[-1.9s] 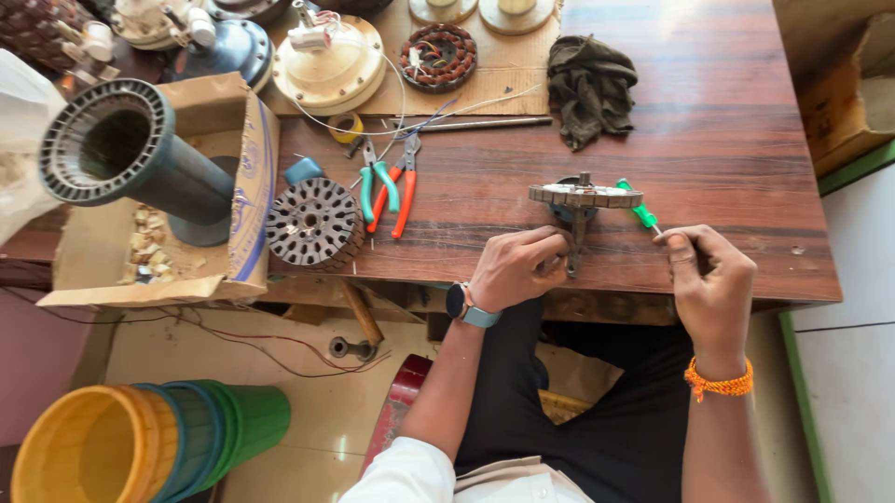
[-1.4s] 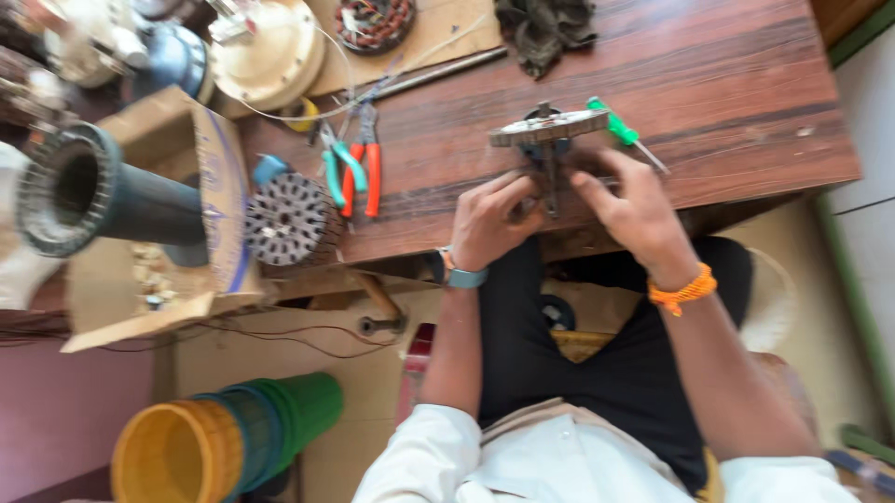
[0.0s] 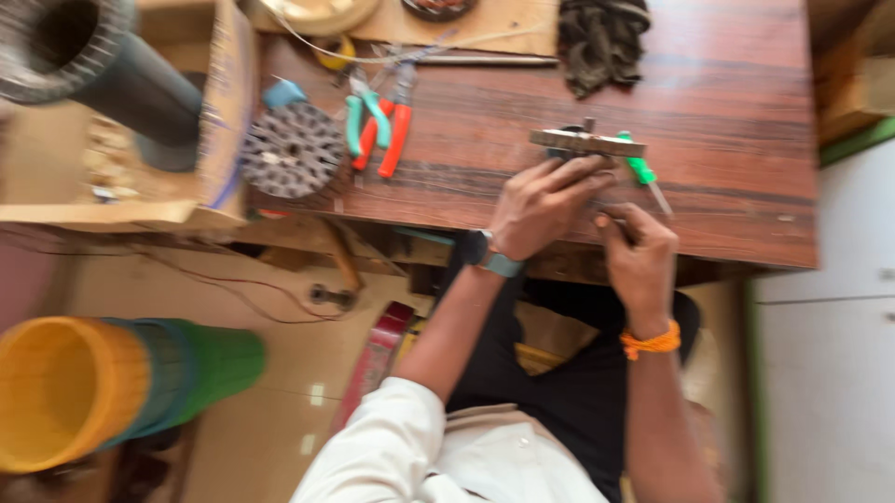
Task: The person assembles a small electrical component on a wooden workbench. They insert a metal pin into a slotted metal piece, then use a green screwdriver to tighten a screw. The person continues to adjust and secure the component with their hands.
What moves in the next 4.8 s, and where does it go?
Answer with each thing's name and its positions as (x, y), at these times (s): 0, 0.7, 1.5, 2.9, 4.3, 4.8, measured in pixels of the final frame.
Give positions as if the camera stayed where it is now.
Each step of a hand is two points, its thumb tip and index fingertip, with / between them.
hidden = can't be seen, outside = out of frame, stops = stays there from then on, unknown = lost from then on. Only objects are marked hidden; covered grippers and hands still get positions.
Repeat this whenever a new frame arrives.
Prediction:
left hand: (582, 200)/(617, 171) (593, 189)/(589, 180) (587, 175)/(583, 172) (600, 169)/(608, 134) (606, 174)/(612, 139) (592, 226)/(613, 196)
right hand: (599, 215)/(598, 216) (636, 216)/(630, 221) (631, 118)/(634, 117) (652, 165)/(656, 167) (602, 220)/(604, 215) (597, 232)/(595, 221)

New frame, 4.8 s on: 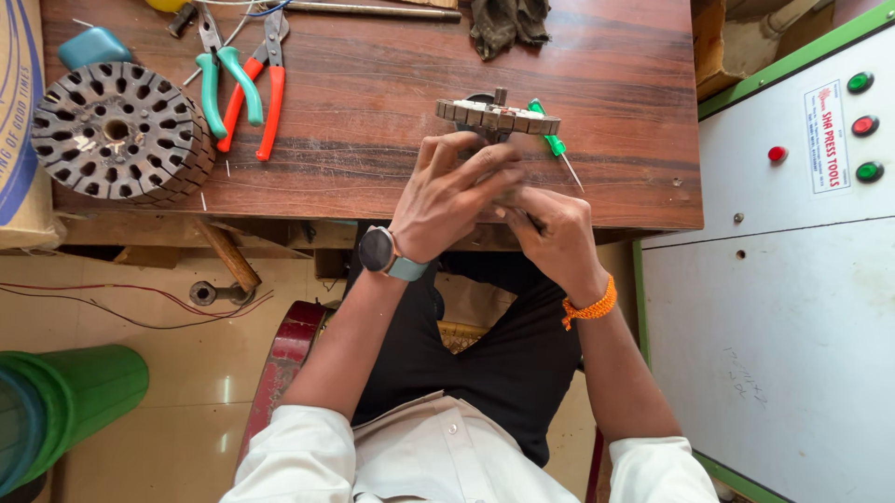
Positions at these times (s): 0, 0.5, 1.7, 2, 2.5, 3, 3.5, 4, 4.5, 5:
left hand: (500, 199)/(519, 168) (503, 153)/(500, 149) (511, 137)/(522, 96) (497, 136)/(520, 104) (474, 140)/(507, 119) (495, 167)/(498, 156) (490, 137)/(484, 132) (497, 137)/(487, 117) (506, 144)/(515, 104) (505, 142)/(515, 102)
right hand: (505, 205)/(503, 194) (524, 116)/(529, 115) (569, 98)/(574, 101) (541, 129)/(543, 125) (507, 165)/(507, 159) (536, 185)/(536, 174) (515, 78)/(523, 81) (542, 52)/(547, 52) (562, 124)/(563, 120) (557, 125)/(557, 126)

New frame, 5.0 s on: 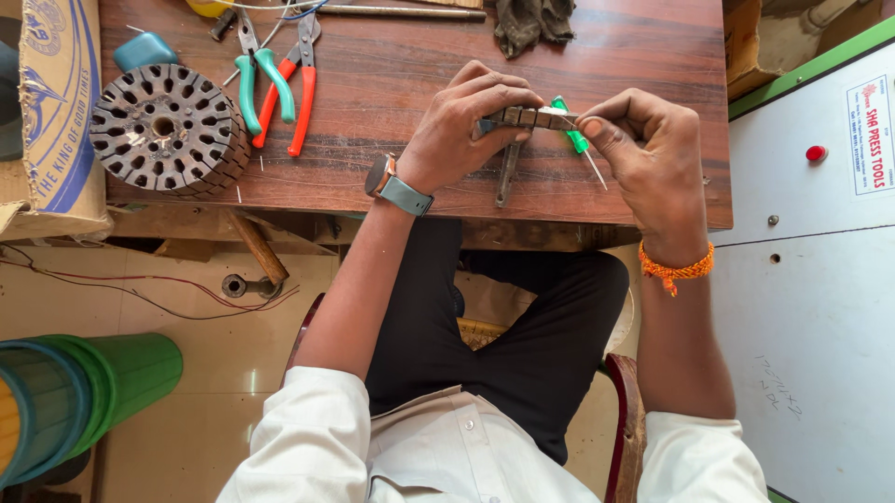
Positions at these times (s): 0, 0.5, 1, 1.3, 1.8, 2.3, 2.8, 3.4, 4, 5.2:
left hand: (529, 140)/(539, 99) (525, 136)/(539, 99) (516, 144)/(537, 112) (516, 183)/(522, 162) (513, 144)/(508, 139) (524, 144)/(521, 136) (518, 140)/(515, 138) (524, 131)/(514, 120) (536, 137)/(542, 98) (498, 176)/(525, 159)
right hand: (581, 122)/(581, 123) (565, 147)/(564, 144) (525, 169)/(532, 165) (538, 204)/(536, 190) (551, 91)/(558, 96) (545, 59)/(555, 63) (522, 50)/(531, 52) (574, 35)/(583, 40) (601, 131)/(608, 138) (528, 208)/(525, 199)

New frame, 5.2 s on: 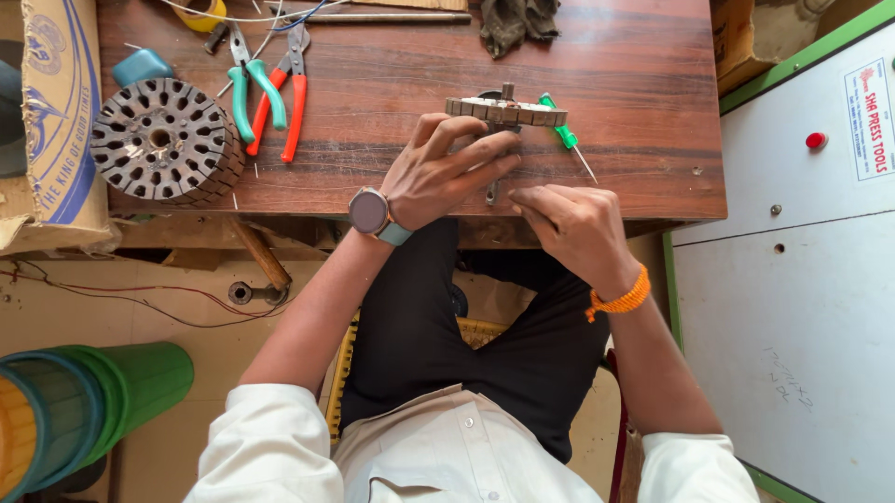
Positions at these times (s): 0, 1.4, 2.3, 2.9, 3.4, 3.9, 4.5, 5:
left hand: (490, 175)/(515, 157) (530, 136)/(534, 89) (525, 135)/(535, 94) (513, 158)/(509, 144) (510, 135)/(509, 125) (510, 129)/(500, 120) (519, 141)/(533, 98) (511, 139)/(541, 97)
right hand: (520, 205)/(517, 196) (585, 70)/(588, 69) (521, 165)/(519, 156) (539, 159)/(543, 154) (525, 81)/(529, 85) (552, 65)/(556, 64) (552, 110)/(556, 109) (547, 131)/(554, 131)

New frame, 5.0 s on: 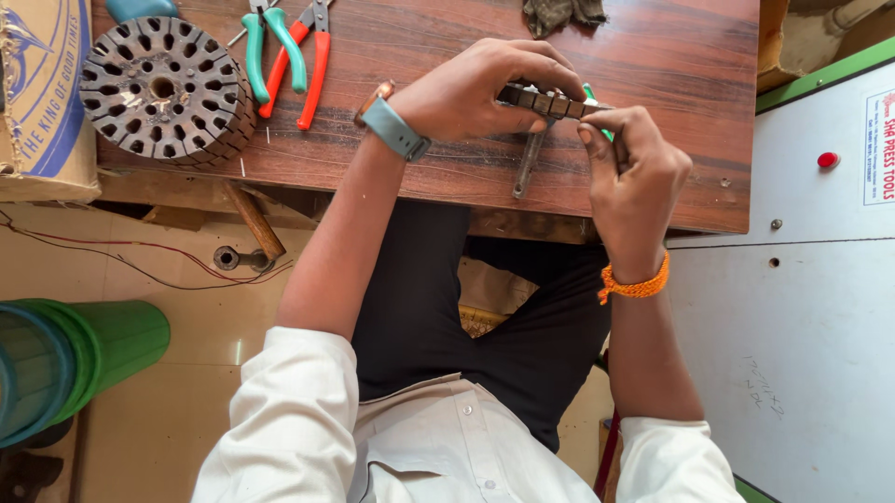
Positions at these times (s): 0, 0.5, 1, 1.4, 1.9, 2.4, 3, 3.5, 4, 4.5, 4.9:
left hand: (544, 128)/(583, 87) (532, 149)/(563, 122) (539, 143)/(539, 130) (539, 128)/(542, 118) (550, 118)/(545, 111) (565, 124)/(581, 80) (553, 129)/(582, 85) (557, 128)/(587, 88) (557, 129)/(588, 89) (556, 125)/(584, 83) (545, 120)/(576, 80)
right hand: (584, 124)/(591, 125) (552, 165)/(550, 158) (578, 119)/(587, 122) (572, 76)/(574, 75) (597, 38)/(595, 32) (639, 59)/(641, 61) (592, 108)/(594, 110) (600, 107)/(600, 106) (608, 100)/(605, 99) (584, 131)/(585, 129) (557, 149)/(555, 143)

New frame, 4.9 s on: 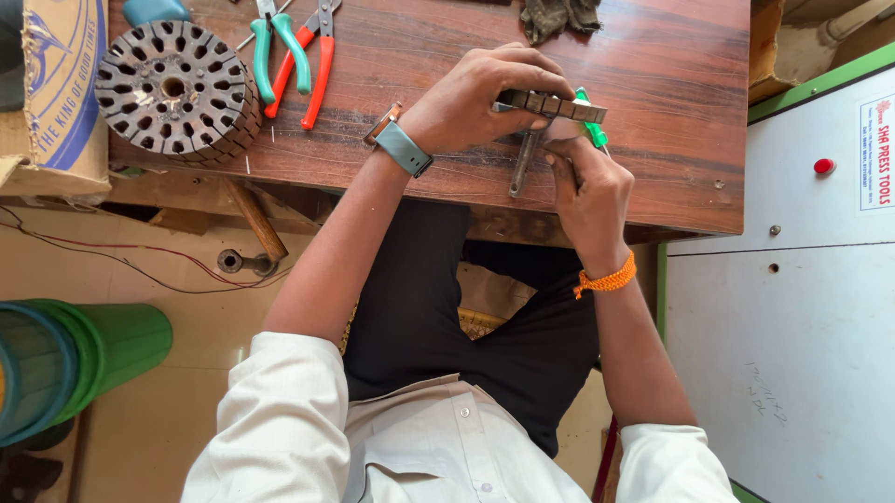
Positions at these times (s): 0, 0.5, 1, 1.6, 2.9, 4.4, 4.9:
left hand: (542, 124)/(571, 85) (519, 170)/(528, 150) (530, 130)/(523, 129) (545, 122)/(537, 98) (540, 121)/(558, 80) (534, 123)/(529, 119) (547, 126)/(563, 84)
right hand: (553, 152)/(552, 146) (555, 202)/(556, 193) (577, 64)/(583, 65) (595, 35)/(601, 34) (543, 176)/(545, 169) (584, 46)/(586, 46) (626, 83)/(633, 86)

